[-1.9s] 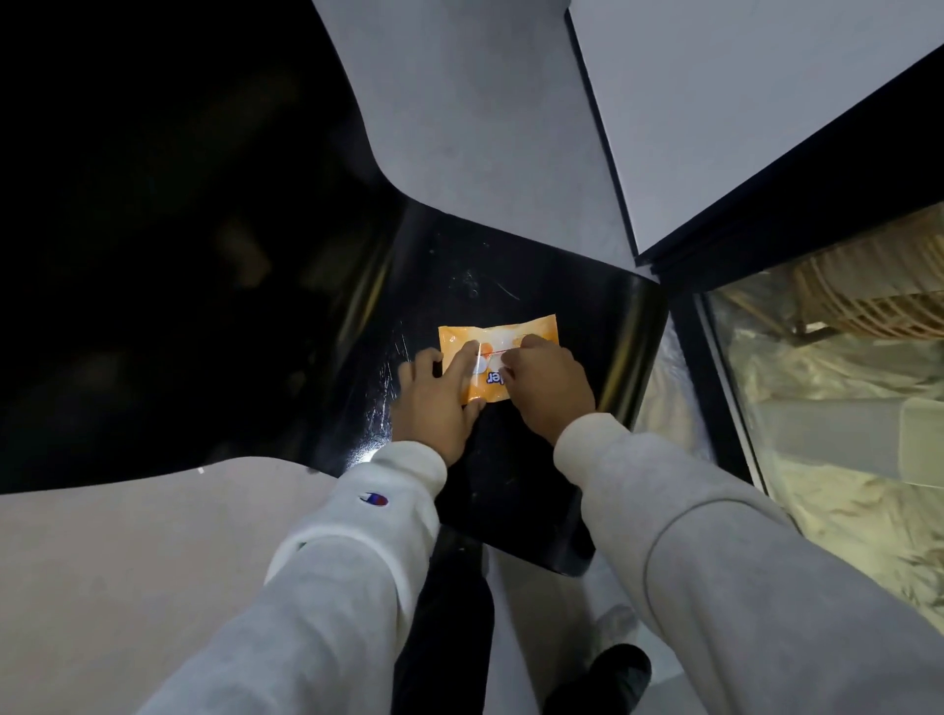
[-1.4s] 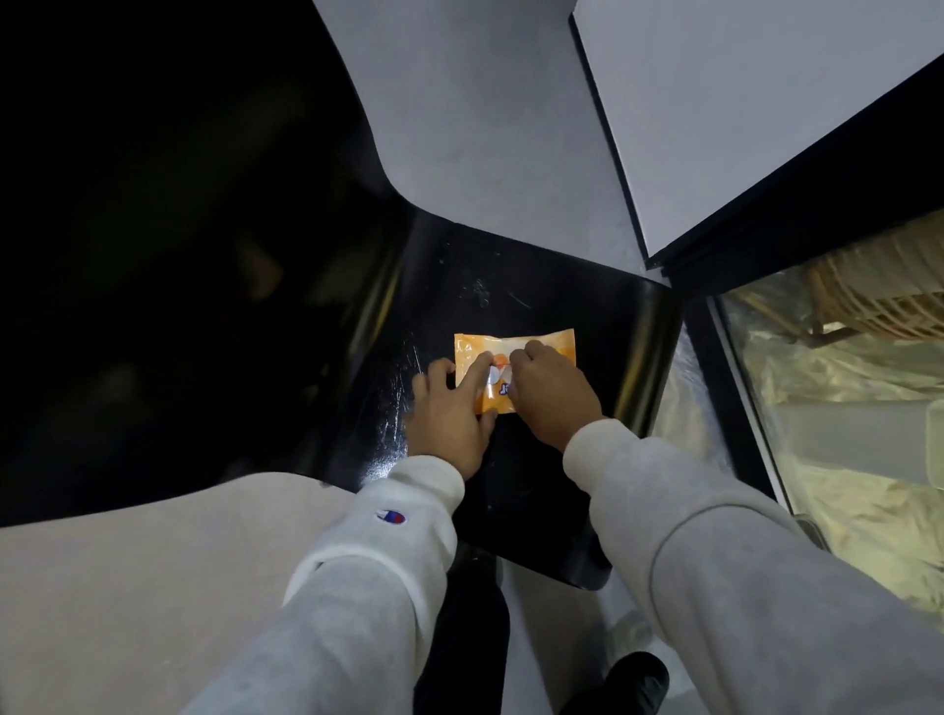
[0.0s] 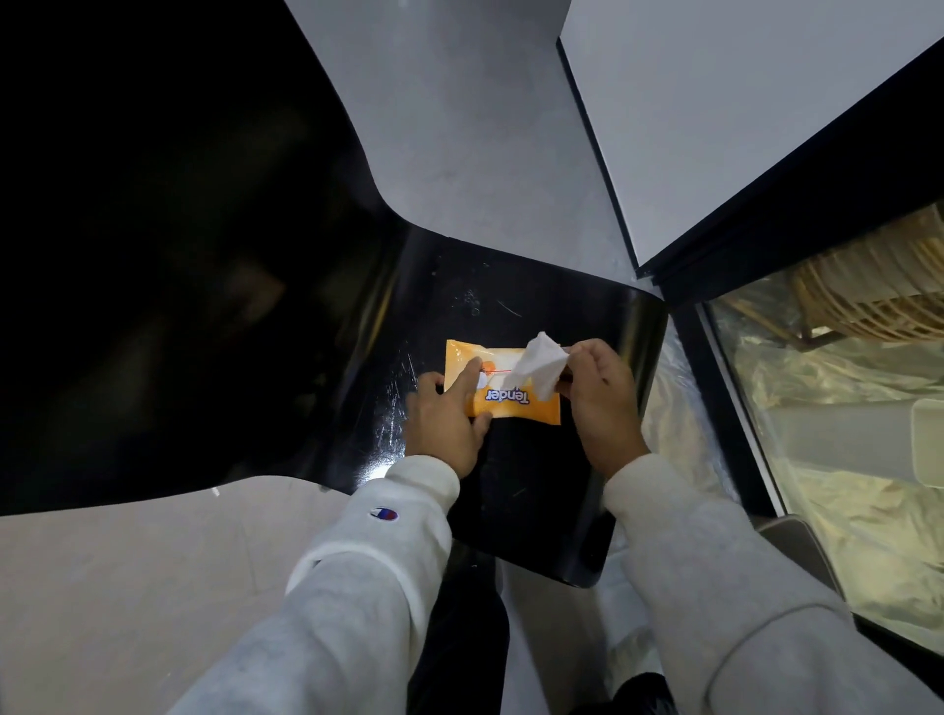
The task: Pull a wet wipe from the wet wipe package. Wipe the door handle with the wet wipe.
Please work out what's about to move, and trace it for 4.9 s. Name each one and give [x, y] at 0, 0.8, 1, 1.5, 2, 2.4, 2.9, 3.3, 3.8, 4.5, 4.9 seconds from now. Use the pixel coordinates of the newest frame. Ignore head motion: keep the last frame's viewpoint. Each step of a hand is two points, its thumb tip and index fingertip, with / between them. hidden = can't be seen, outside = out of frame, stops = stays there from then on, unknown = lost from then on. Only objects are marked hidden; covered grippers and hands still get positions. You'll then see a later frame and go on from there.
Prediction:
white wet wipe: [540, 364] outside outside hidden hidden hidden hidden hidden hidden hidden hidden
left hand: [488, 414]/[474, 360] outside outside unknown
right hand: [575, 350]/[560, 368] outside outside unknown

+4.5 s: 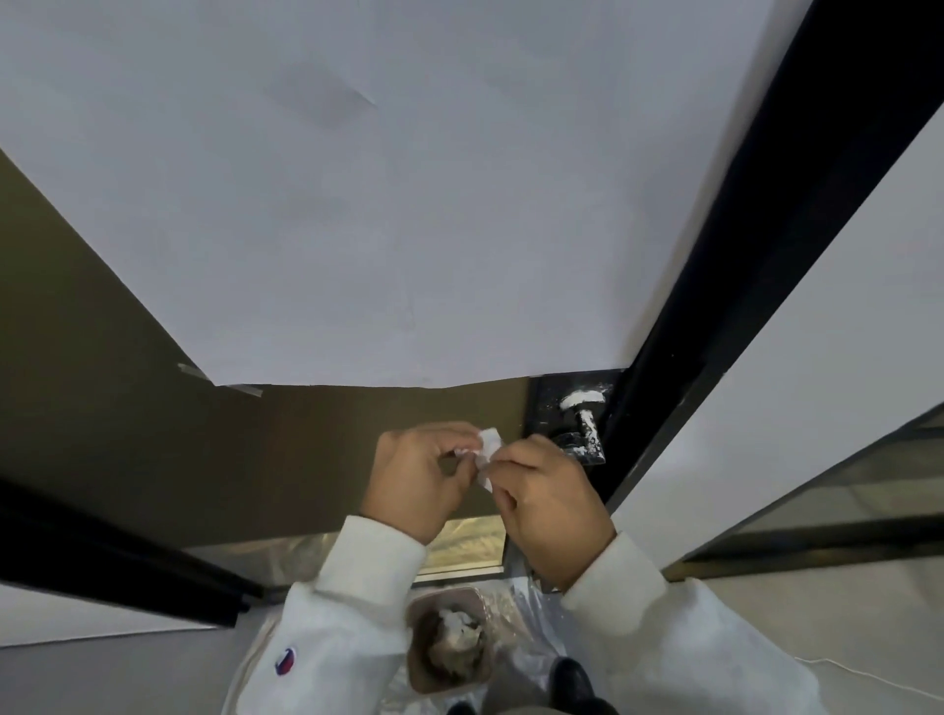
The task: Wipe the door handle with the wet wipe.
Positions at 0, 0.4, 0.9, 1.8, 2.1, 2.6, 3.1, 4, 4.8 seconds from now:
white wet wipe: [487, 454] [503, 469] [496, 461] [487, 463] [475, 477] [481, 484] [556, 408] [510, 457] [512, 482]
left hand: [473, 462]/[490, 454] [481, 491]/[502, 486] [492, 474]/[497, 460] [486, 473]/[482, 455] [465, 479]/[462, 462] [468, 490]/[474, 475] [509, 457]/[509, 448] [496, 471]/[495, 450] [497, 470]/[476, 462]
right hand: [501, 488]/[488, 490] [514, 503]/[496, 500] [520, 485]/[510, 486] [492, 467]/[504, 461] [489, 466]/[486, 478] [478, 458]/[487, 471] [550, 413]/[564, 404] [538, 451]/[527, 469] [499, 442]/[517, 466]

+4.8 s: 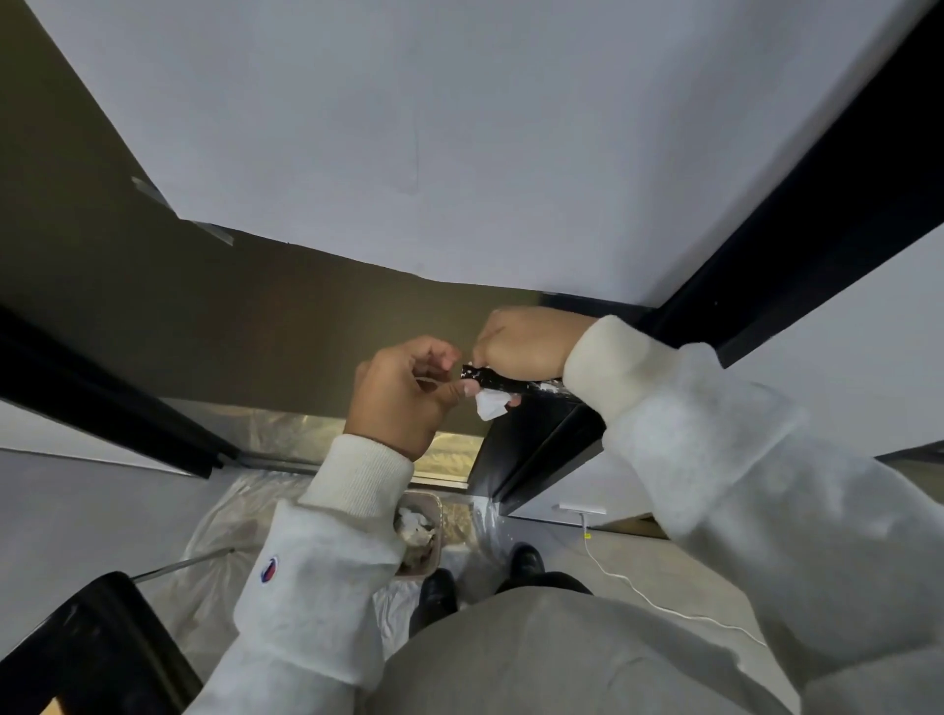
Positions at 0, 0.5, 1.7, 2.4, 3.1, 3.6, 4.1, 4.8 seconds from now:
white wet wipe: [493, 402] [485, 401] [523, 384] [506, 408] [521, 373] [566, 407] [565, 378] [556, 394]
left hand: [479, 386]/[459, 373] [474, 384]/[466, 376] [503, 381]/[499, 371] [490, 385]/[485, 372] [503, 382]/[505, 368] [504, 384]/[513, 371] [505, 387]/[520, 390] [494, 393]/[505, 386]
right hand: [488, 357]/[502, 387] [471, 357]/[486, 380] [529, 364]/[520, 377] [481, 372]/[484, 380] [536, 412]/[523, 401] [564, 422]/[566, 408] [566, 415]/[562, 384] [529, 384]/[514, 370]

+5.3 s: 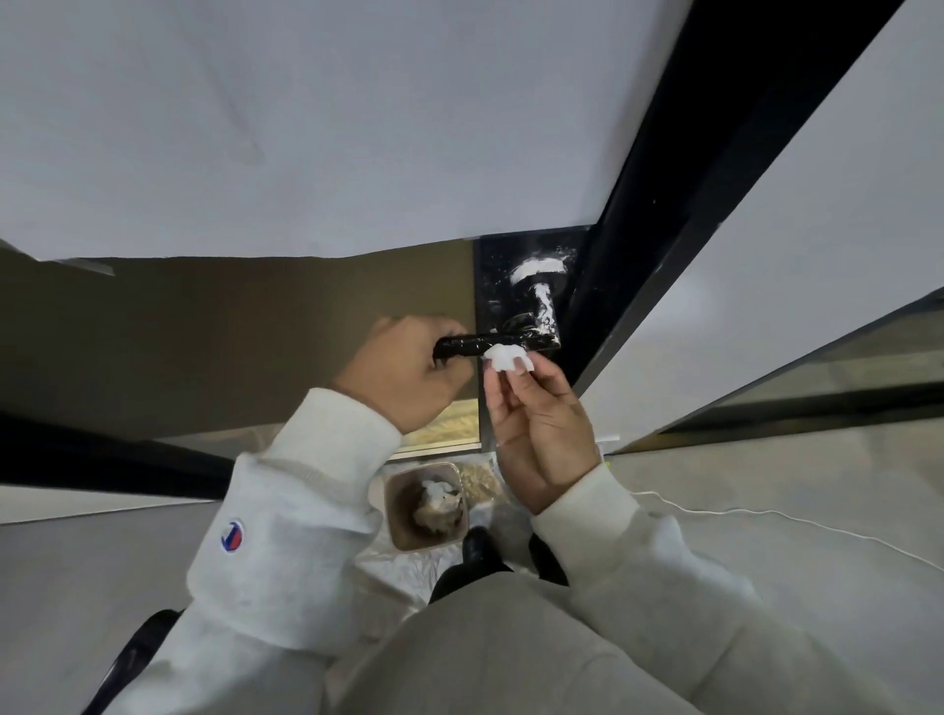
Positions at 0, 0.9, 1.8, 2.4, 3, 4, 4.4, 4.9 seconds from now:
white wet wipe: [507, 358] [535, 358] [520, 343] [537, 322] [535, 314] [536, 330] [538, 354] [525, 340]
left hand: [460, 355]/[477, 357] [461, 347]/[478, 354] [493, 347]/[492, 348] [495, 347]/[502, 340] [497, 347]/[497, 343] [496, 345]/[498, 341] [498, 348]/[500, 341] [496, 347]/[492, 337]
right hand: [506, 367]/[513, 356] [539, 358]/[552, 344] [538, 360]/[531, 346] [580, 344]/[541, 326] [572, 375]/[530, 340] [544, 317]/[523, 320] [543, 340]/[531, 341] [518, 332]/[514, 332]

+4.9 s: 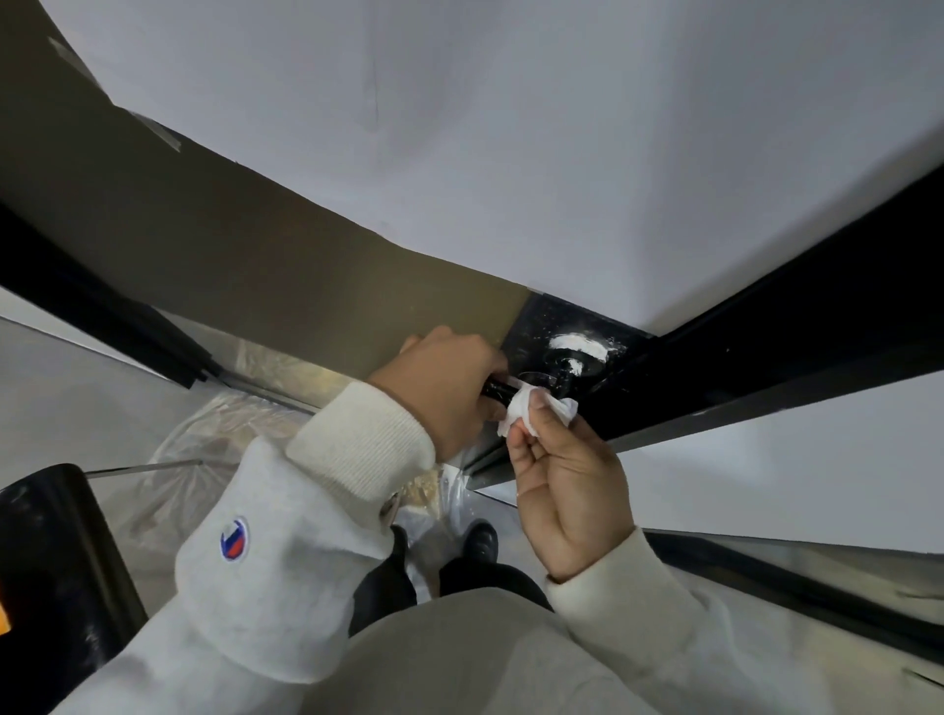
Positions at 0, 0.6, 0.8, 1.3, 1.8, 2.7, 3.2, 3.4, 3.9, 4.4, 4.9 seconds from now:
white wet wipe: [535, 408] [552, 397] [558, 397] [548, 370] [536, 396] [575, 365] [555, 356] [583, 384] [554, 342] [561, 353] [610, 351]
left hand: [504, 398]/[505, 385] [504, 392]/[511, 395] [504, 395]/[512, 396] [500, 399]/[501, 406] [509, 398]/[501, 404] [509, 394]/[506, 394] [507, 397]/[508, 395] [509, 394]/[508, 395] [488, 389]/[491, 404] [494, 392]/[495, 406] [512, 399]/[502, 403]
right hand: [533, 398]/[529, 393] [565, 367]/[549, 371] [564, 371]/[560, 414] [539, 400]/[558, 374] [537, 425]/[560, 384] [595, 367]/[591, 361] [570, 386]/[558, 377] [614, 380]/[604, 379] [533, 380]/[552, 351] [531, 371]/[557, 349] [606, 383]/[608, 362]

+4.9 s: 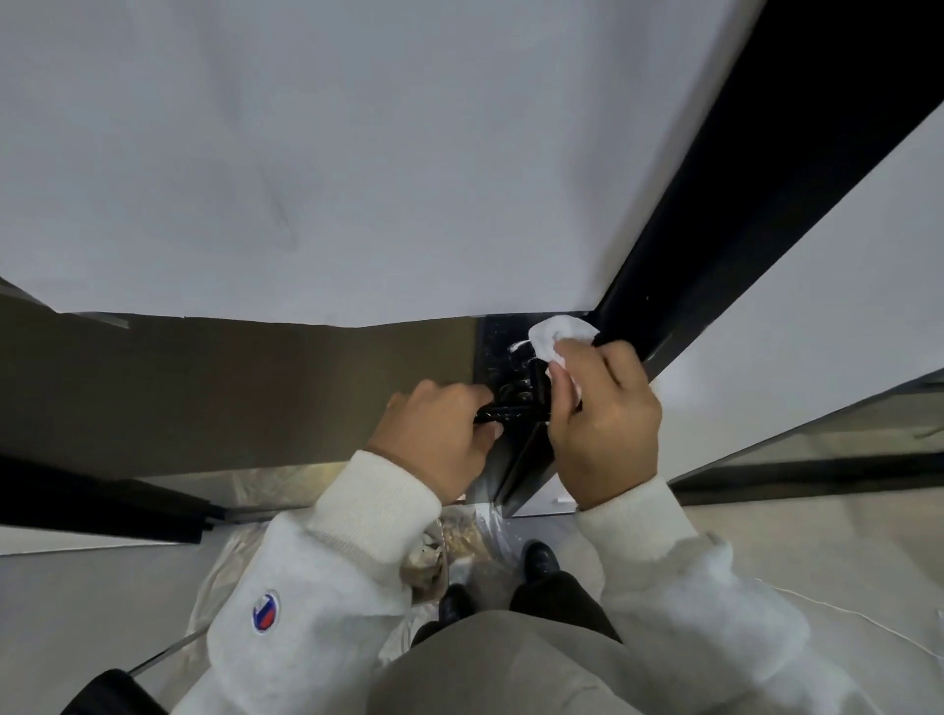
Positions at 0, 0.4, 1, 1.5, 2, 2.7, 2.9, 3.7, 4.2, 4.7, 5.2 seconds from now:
white wet wipe: [561, 339] [536, 337] [526, 340] [517, 332] [524, 346] [568, 341] [549, 345] [534, 389] [533, 374] [523, 376] [551, 389]
left hand: [499, 414]/[493, 421] [494, 377]/[527, 337] [499, 340]/[492, 357] [482, 329]/[490, 347] [495, 346]/[496, 371] [539, 371]/[543, 365] [508, 355]/[513, 364] [509, 373]/[509, 370] [508, 404]/[518, 400] [511, 400]/[510, 403] [504, 411]/[504, 400]
right hand: [569, 367]/[563, 349] [516, 370]/[507, 362] [551, 333]/[555, 341] [549, 335]/[536, 326] [534, 366]/[529, 336] [567, 385]/[559, 356] [550, 369]/[548, 344] [555, 409]/[568, 416] [544, 384]/[544, 382] [545, 364]/[525, 361] [544, 398]/[535, 384]

